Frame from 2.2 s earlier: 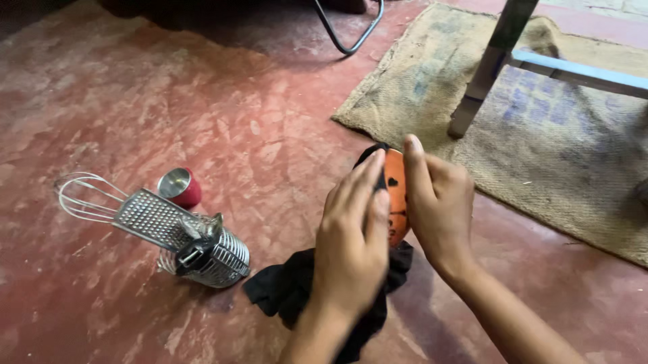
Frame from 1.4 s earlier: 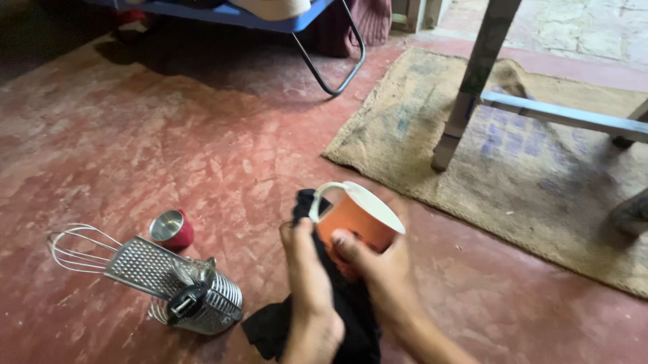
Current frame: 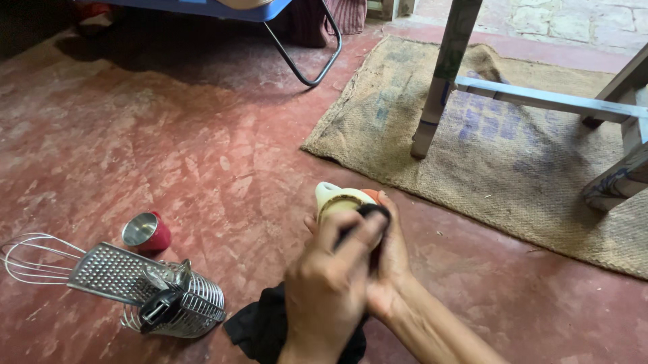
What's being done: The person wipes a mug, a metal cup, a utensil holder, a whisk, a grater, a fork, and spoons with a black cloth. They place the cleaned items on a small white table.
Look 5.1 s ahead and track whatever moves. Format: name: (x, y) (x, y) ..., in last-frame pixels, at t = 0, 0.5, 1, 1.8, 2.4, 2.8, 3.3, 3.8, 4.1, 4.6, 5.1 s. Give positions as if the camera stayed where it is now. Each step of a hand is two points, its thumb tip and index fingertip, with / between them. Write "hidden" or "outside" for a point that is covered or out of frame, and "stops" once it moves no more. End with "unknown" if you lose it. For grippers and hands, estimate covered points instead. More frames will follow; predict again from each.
orange and white mug: (351, 207) (352, 220) (334, 203) (348, 199) (344, 232) (336, 222) (322, 239) (346, 233) (326, 219) (353, 205) (362, 211)
black cloth: (265, 324) (317, 325) (305, 316) (313, 298) (312, 316) (316, 309) (318, 311) (316, 321) (336, 319) (343, 309) (347, 306)
left hand: (363, 247)/(376, 218) (338, 204)/(333, 186) (289, 176)/(286, 173) (306, 220)/(266, 200) (317, 248)/(321, 213) (304, 267)/(326, 252) (314, 257)/(310, 243) (297, 232)/(305, 230) (317, 245)/(324, 238) (329, 229)/(317, 230) (339, 252)/(334, 246)
right hand: (383, 186)/(355, 190) (372, 183)/(340, 197) (350, 170)/(321, 188) (332, 197)/(344, 170) (336, 258)/(335, 198) (337, 247)/(332, 192) (329, 243)/(312, 220) (337, 212)/(338, 199) (346, 208)/(318, 173) (350, 172)/(343, 178) (394, 165)/(353, 186)

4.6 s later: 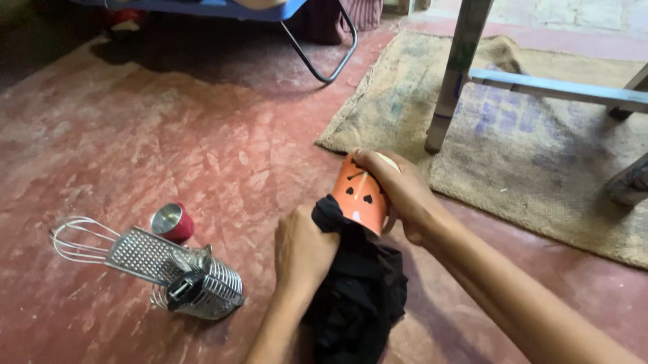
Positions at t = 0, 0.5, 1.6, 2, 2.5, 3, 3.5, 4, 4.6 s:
orange and white mug: (364, 192) (374, 199) (361, 203) (376, 202) (369, 211) (416, 190) (404, 74) outside outside
black cloth: (354, 288) (360, 289) (333, 274) (369, 293) (352, 282) (380, 287) (357, 232) stops
left hand: (341, 216)/(330, 217) (351, 238)/(346, 234) (322, 196)/(298, 200) (374, 232)/(333, 219) (324, 212)/(312, 198) (357, 272)/(365, 245) (343, 57)/(327, 21) outside outside
right hand: (361, 159)/(354, 167) (404, 154)/(364, 174) (385, 176)/(363, 190) (409, 176)/(372, 184) (360, 217)/(357, 201) (409, 196)/(410, 172) (416, 58)/(397, 64) outside outside

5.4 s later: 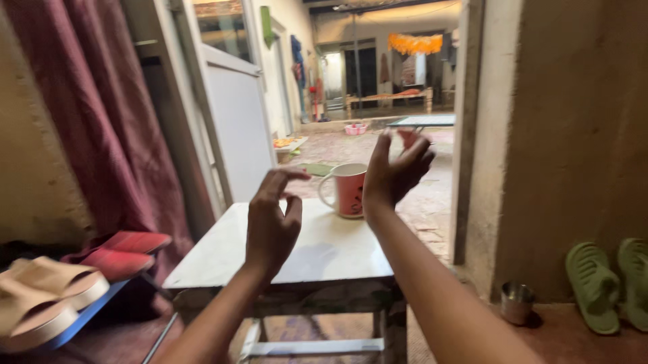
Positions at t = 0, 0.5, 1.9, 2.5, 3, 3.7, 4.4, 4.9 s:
left hand: (291, 196)/(307, 176) outside unknown
right hand: (387, 132)/(404, 135) (38, 358)/(44, 357) outside outside outside outside outside outside

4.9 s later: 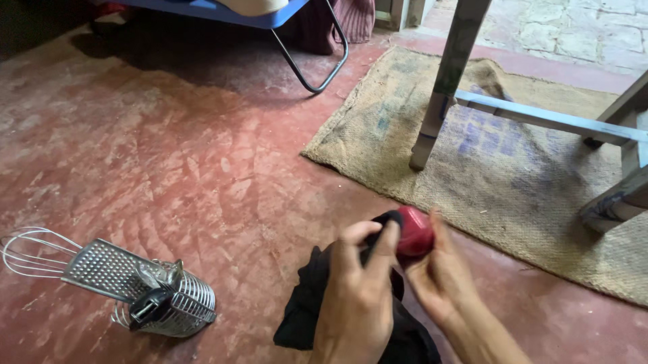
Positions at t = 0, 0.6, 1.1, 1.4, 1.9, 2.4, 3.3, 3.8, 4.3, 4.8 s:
black cloth: (314, 303) (358, 319) (366, 317) (358, 313) (251, 280) (303, 341) (307, 323) (309, 321) (314, 321) (315, 317)
small red metal cup: (413, 233) (385, 258) (389, 253) (384, 280) (403, 245) (382, 271) (374, 240) (361, 237) (359, 230) (364, 228)
left hand: (378, 274)/(385, 232) (383, 245)/(376, 228) (336, 252)/(331, 225) (351, 287)/(323, 249) (191, 222)/(189, 200) (366, 270)/(345, 220) (357, 234)/(337, 225) (362, 230)/(340, 202) (344, 220)/(354, 215) (358, 228)/(352, 220)
right hand: (439, 207)/(413, 210) (389, 208)/(375, 221) (407, 205)/(385, 224) (393, 233)/(375, 250) (423, 213)/(403, 220) (375, 223)/(361, 255) (369, 185)/(344, 228) (349, 201)/(331, 213) (352, 193)/(339, 189) (364, 195)/(353, 209)

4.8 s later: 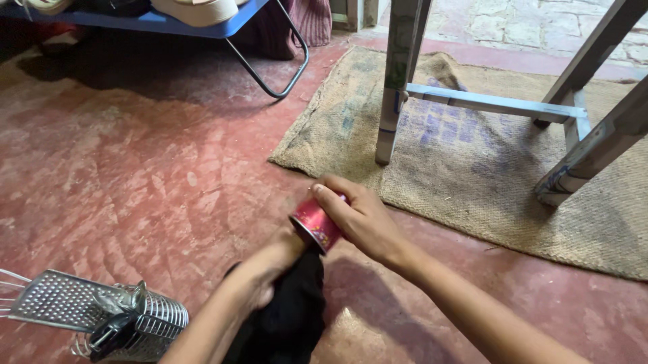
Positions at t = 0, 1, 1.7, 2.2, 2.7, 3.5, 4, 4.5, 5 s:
small red metal cup: (319, 221) (333, 180) outside outside outside outside stops
steel wire utensil holder: (152, 326) (152, 326) (152, 326) (152, 326) (152, 326) (152, 326) (152, 326) (152, 326) (143, 302)
bunch of utensils (whisk, grater, squeezer, fork, spoons): (67, 303) (67, 303) (67, 303) (67, 303) (67, 303) (67, 303) (67, 303) (67, 303) (62, 238)
left hand: (322, 221)/(317, 214) (321, 206)/(282, 178) outside outside outside outside (244, 122)/(243, 98) outside (128, 270)/(117, 245)
right hand: (318, 189)/(313, 204) (350, 152)/(325, 158) outside outside outside outside (290, 83)/(267, 25) (207, 327)/(154, 255) (142, 322)/(132, 274)

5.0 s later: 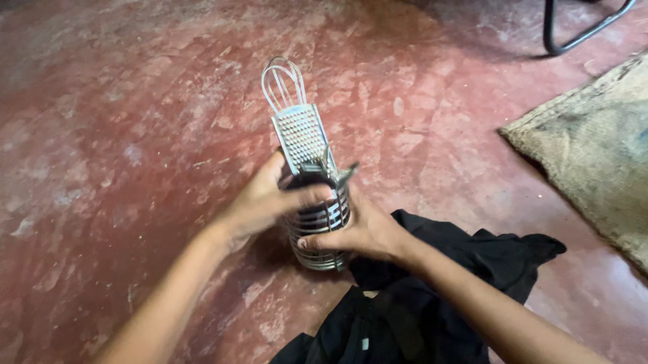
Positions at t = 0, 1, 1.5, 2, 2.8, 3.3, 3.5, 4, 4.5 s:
black cloth: (425, 303) (425, 303) (425, 303) (475, 227) hidden hidden hidden hidden hidden
steel wire utensil holder: (320, 229) (528, 266) outside hidden hidden hidden hidden hidden hidden
bunch of utensils (whisk, grater, squeezer, fork, spoons): (303, 145) (424, 160) (481, 120) stops
left hand: (325, 195)/(318, 154) (419, 148)/(411, 148) (427, 145)/(413, 154) (615, 87)/(563, 82) unknown
right hand: (311, 245)/(315, 186) (523, 238)/(495, 243) outside/(604, 303) unknown

